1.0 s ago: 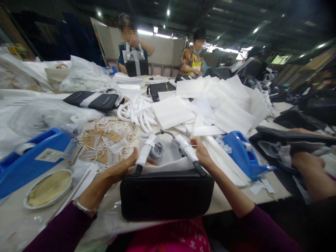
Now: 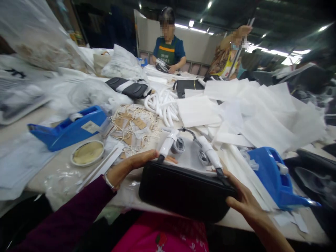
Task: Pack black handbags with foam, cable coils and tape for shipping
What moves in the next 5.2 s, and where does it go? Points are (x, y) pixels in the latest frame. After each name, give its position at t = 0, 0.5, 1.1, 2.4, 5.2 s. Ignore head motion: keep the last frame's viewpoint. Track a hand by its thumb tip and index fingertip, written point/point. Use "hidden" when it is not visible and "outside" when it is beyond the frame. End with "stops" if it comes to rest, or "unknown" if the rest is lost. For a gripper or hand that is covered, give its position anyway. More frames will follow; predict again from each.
black handbag with white-wrapped straps: (186, 185) (183, 186) (174, 185) (172, 186) (184, 181)
left hand: (158, 153)/(165, 156) (155, 181)/(167, 169) (143, 168)/(152, 164) (137, 169)/(142, 171) (153, 172)/(143, 158)
right hand: (223, 191)/(214, 173) (215, 182)/(222, 176) (171, 182)/(170, 167) (170, 182)/(174, 175) (229, 195)/(230, 167)

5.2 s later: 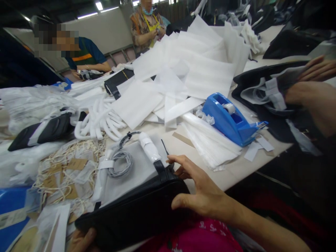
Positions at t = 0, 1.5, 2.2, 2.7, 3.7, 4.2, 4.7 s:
black handbag with white-wrapped straps: (134, 209) (141, 201) (143, 202) (140, 206) (141, 179) (139, 178) (144, 202)
white foam tube: hidden hidden hidden hidden hidden (83, 121) (177, 139)
left hand: (102, 222)/(95, 205) (120, 199)/(126, 180) (138, 182)/(145, 176) (116, 180)/(119, 167) (151, 179)/(145, 172) (148, 180)/(146, 171) (143, 197)/(147, 176)
right hand: (171, 202)/(169, 159) (160, 172)/(170, 171) (147, 150)/(150, 142) (137, 174)/(134, 177) (102, 132)/(95, 131) (74, 115)/(80, 116) (197, 147)/(199, 147)

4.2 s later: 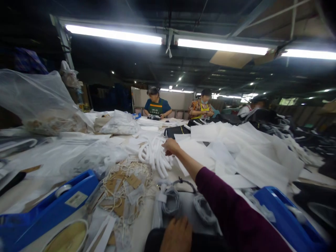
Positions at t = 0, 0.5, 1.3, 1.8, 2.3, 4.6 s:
black handbag with white-wrapped straps: (185, 237) outside outside outside outside (191, 247)
white foam tube: (163, 153) (252, 216) outside (241, 249) hidden hidden
left hand: (198, 248)/(194, 232) outside/(204, 241) outside/(204, 242) outside/(207, 245) outside/(208, 250) outside/(199, 240)
right hand: (162, 147)/(164, 149) (285, 241)/(281, 243) outside outside outside/(239, 249) unknown

